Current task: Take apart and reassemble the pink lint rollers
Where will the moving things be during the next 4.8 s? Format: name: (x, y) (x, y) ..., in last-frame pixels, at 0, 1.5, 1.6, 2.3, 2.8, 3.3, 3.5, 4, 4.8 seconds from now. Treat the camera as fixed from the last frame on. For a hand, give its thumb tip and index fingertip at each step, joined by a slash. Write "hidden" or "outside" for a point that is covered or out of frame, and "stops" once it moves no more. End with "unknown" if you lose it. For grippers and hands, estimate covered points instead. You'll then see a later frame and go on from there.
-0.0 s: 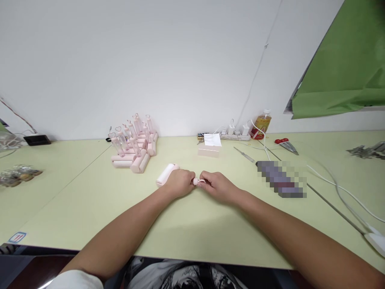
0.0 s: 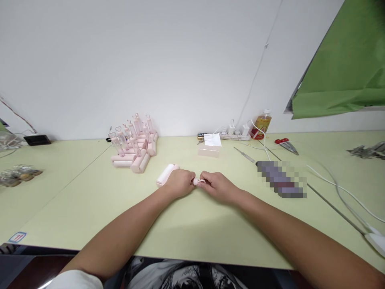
pink lint roller with clear handle: (168, 174) (160, 183) (160, 183) (170, 176) (193, 171) (195, 164) (196, 164) stops
small pink handle cap with loop: (197, 181) (195, 192) (195, 192) (197, 189) (173, 172) (159, 163) (160, 163) stops
translucent pink roller cover: (209, 150) (209, 150) (209, 150) (209, 150) (206, 155) (214, 161) (214, 165) (214, 166) (210, 165)
left hand: (193, 182)/(190, 185) (195, 195)/(189, 195) (193, 193)/(189, 194) (203, 188)/(195, 189) (190, 171)/(188, 170) (179, 166)/(181, 160) (180, 167)/(182, 160) (181, 168)/(183, 161) (182, 173)/(184, 162)
right hand: (198, 183)/(202, 186) (195, 194)/(199, 200) (194, 193)/(200, 199) (210, 160)/(210, 153) (211, 155)/(214, 153) (215, 164)/(210, 166) (214, 164)/(208, 165) (213, 166)/(206, 162) (209, 174)/(206, 156)

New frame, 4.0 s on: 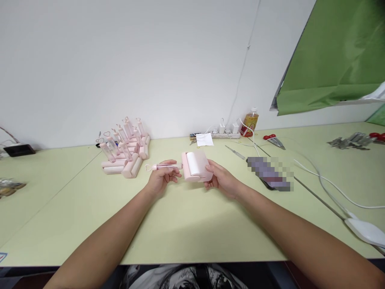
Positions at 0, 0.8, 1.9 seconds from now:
pink lint roller with clear handle: (189, 165) (190, 168) (157, 169)
translucent pink roller cover: (203, 166) (199, 166) (161, 172)
left hand: (173, 170)/(175, 163) (175, 175)/(176, 164) (157, 158)/(153, 161)
right hand: (205, 166)/(198, 162) (200, 174)/(198, 156) (193, 191)/(187, 184)

